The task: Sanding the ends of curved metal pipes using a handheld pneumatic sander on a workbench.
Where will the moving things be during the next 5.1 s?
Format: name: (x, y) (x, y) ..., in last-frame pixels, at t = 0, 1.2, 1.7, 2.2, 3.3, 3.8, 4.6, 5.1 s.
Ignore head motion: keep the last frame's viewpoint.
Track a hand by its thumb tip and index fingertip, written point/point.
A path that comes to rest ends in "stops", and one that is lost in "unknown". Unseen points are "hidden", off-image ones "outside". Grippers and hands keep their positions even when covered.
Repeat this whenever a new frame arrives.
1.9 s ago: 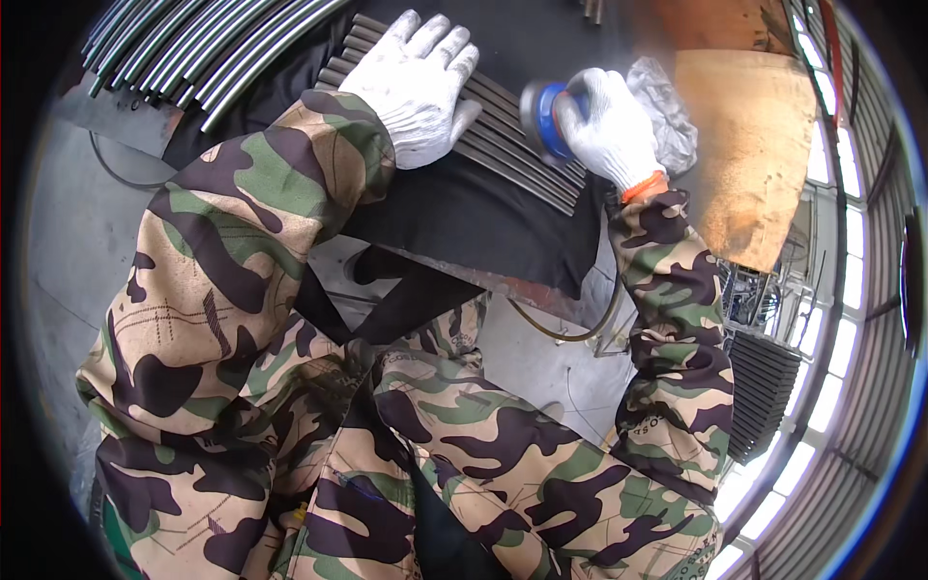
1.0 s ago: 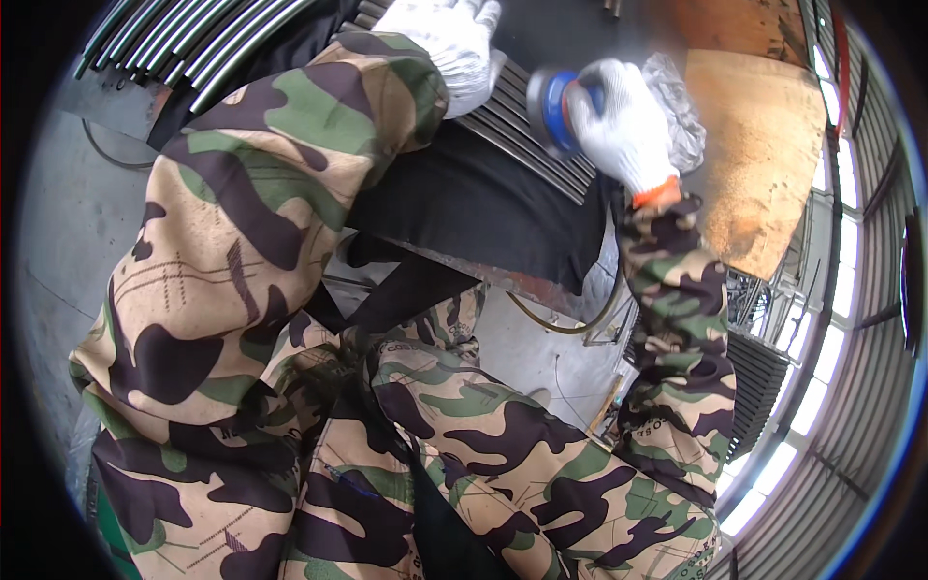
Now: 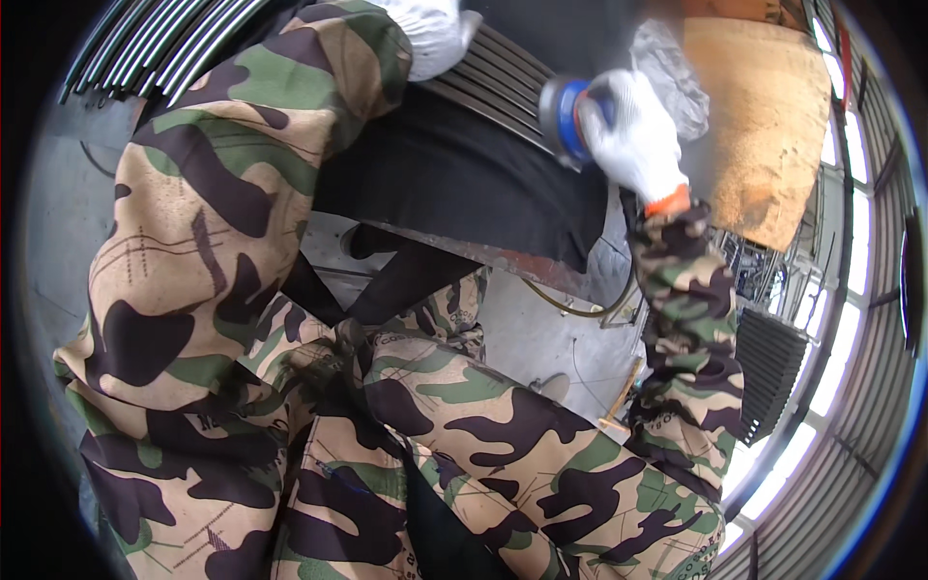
blue pneumatic sander: (571, 120) (571, 101) (554, 82) (575, 93) (572, 91) (553, 86) (549, 91) (554, 79)
bunch of curved metal pipes: (464, 67) (495, 70) (482, 59) (479, 76) (481, 52) (485, 47) (479, 55) (480, 48)
left hand: (468, 9)/outside (519, 12)/outside (494, 7)/outside (496, 35)/outside (485, 23)/outside (494, 15)/outside (485, 24)/outside (483, 15)/outside
right hand: (585, 102)/(598, 92) (589, 81)/(602, 70) (580, 57)/(595, 56) (595, 58)/(605, 47) (593, 56)/(606, 46) (578, 58)/(591, 53) (572, 66)/(589, 61) (581, 44)/(597, 39)

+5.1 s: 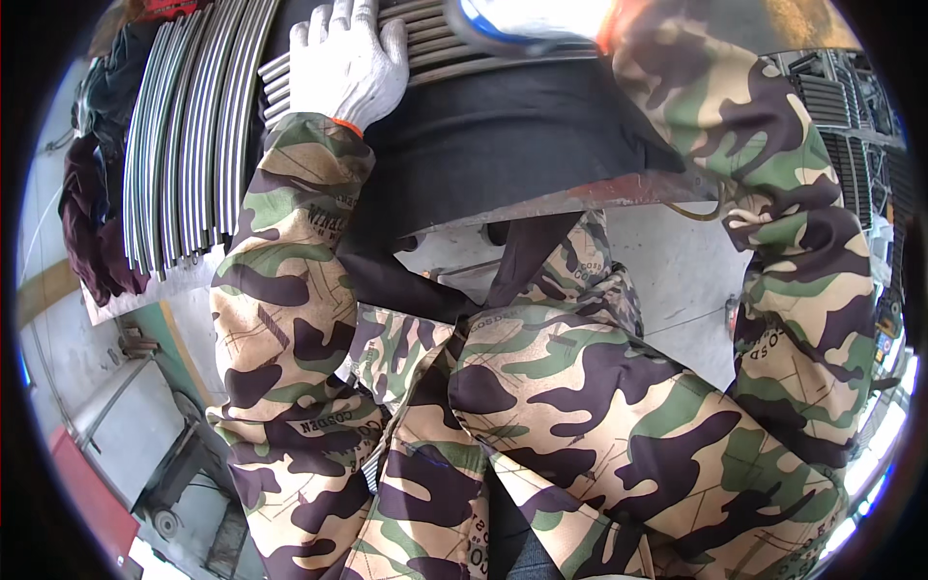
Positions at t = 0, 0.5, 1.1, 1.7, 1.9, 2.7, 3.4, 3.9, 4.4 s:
blue pneumatic sander: (490, 22) (494, 33) (545, 17) (525, 8) (522, 22) (498, 13) outside (476, 12) outside

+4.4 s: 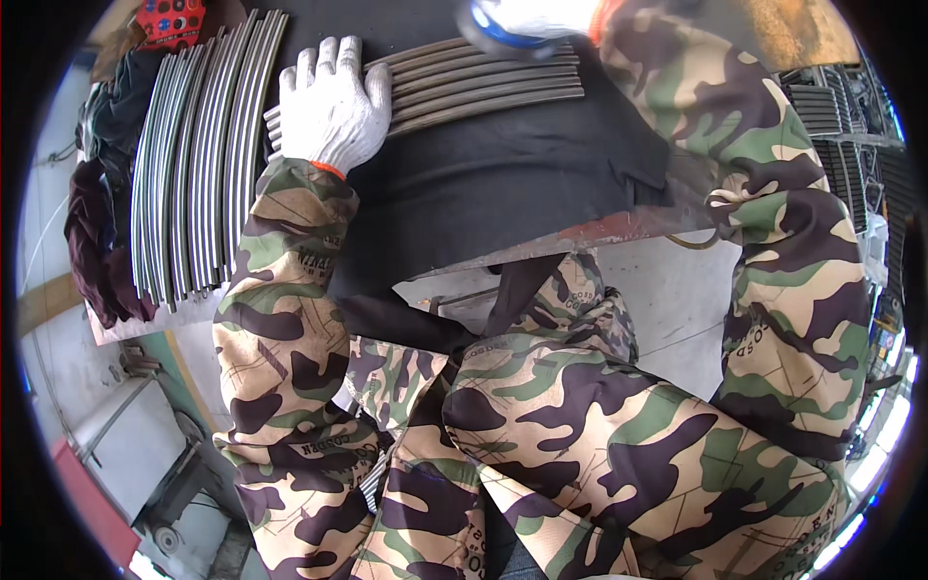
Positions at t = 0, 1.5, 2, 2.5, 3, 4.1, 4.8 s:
blue pneumatic sander: (503, 25) (517, 35) (469, 33) (456, 61) (464, 50) (476, 32) (462, 35)
bunch of curved metal pipes: (420, 87) (411, 85) (417, 82) (416, 83) (412, 91) (418, 106) (416, 97)
left hand: (369, 70)/(347, 42) (362, 61)/(344, 35) (361, 63)/(351, 40) (373, 52)/(344, 26) (377, 59)/(347, 31) (385, 95)/(354, 57) (382, 79)/(353, 44)
right hand: outside (509, 10)/outside (449, 2)/outside (448, 19)/(458, 3) (454, 14)/outside outside (443, 2)/outside

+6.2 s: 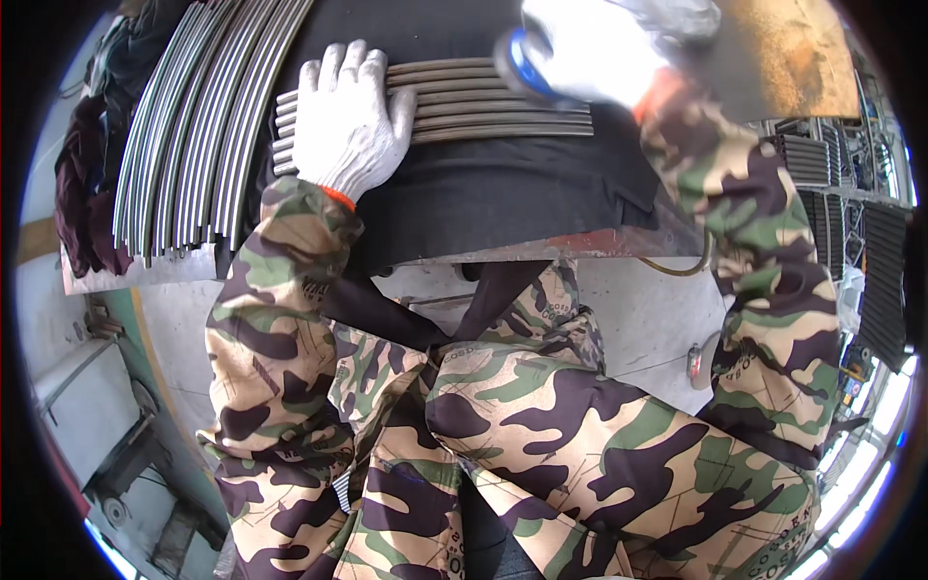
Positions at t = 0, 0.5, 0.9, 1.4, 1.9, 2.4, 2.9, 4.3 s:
blue pneumatic sander: (532, 65) (501, 58) (496, 51) (503, 71) (533, 56) (499, 77) (530, 65) (502, 62)
left hand: (403, 86)/(379, 46) (408, 94)/(385, 49) (417, 102)/(390, 55) (422, 93)/(391, 49) (421, 78)/(391, 38) (417, 76)/(389, 36) (417, 70)/(390, 28) (413, 57)/(385, 18)
right hand: (535, 34)/(549, 22) (495, 18)/(510, 6) (488, 17)/(497, 3) (499, 43)/(508, 24) (524, 35)/(533, 18) (496, 46)/(504, 27) (532, 39)/(539, 22) (494, 27)/(511, 14)

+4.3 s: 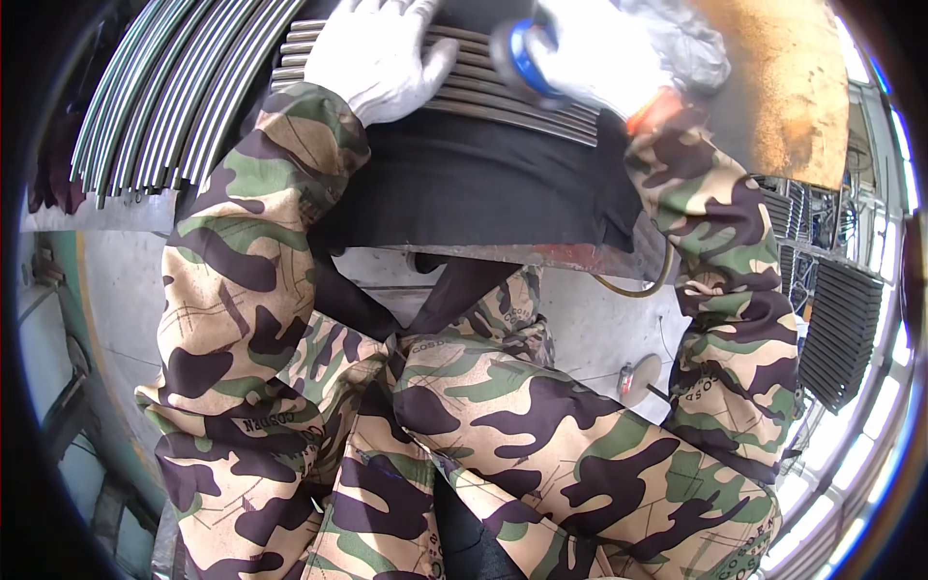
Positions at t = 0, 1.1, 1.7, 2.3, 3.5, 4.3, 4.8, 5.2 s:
blue pneumatic sander: (529, 61) (512, 89) (509, 97) (514, 85) (533, 66) (565, 81) (542, 77) (485, 77)
left hand: (442, 32)/outside (434, 12)/outside (437, 17)/outside (433, 15)/outside (435, 26)/outside (416, 13)/outside (386, 51)/(394, 3) (392, 55)/(396, 9)
right hand: (534, 26)/(552, 19) (525, 40)/(540, 29) (522, 61)/(533, 46) (529, 53)/(545, 40) (546, 32)/(563, 26) (583, 53)/(598, 43) (549, 51)/(557, 34) (496, 55)/(498, 33)

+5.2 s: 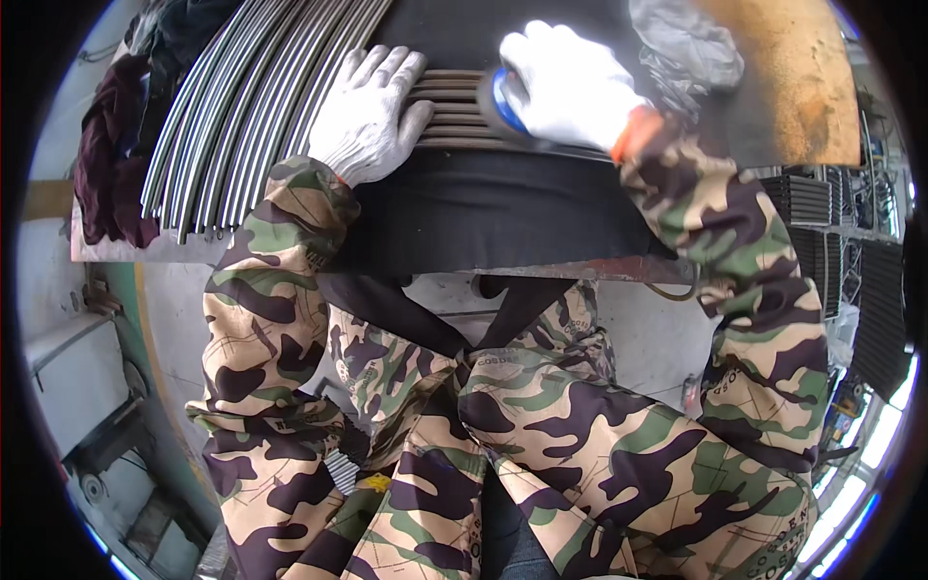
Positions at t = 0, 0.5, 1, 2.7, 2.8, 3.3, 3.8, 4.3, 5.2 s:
blue pneumatic sander: (512, 103) (538, 97) (533, 105) (537, 101) (527, 102) (541, 87) (534, 91) (529, 94) (517, 106)
bunch of curved metal pipes: (461, 110) (477, 103) (480, 101) (485, 88) (481, 80) (483, 104) stops
left hand: (424, 95)/(418, 52) (447, 66)/(430, 43) (443, 54)/(419, 39) (459, 57)/(425, 16) (452, 46)/(419, 9) (457, 92)/(424, 41) unknown
right hand: (516, 80)/(514, 59) (538, 69)/(543, 52) (532, 81)/(537, 64) (534, 71)/(543, 52) (526, 73)/(529, 52) (540, 48)/(555, 33) (531, 49)/(546, 35) (527, 51)/(542, 35) (529, 74)/(528, 50)

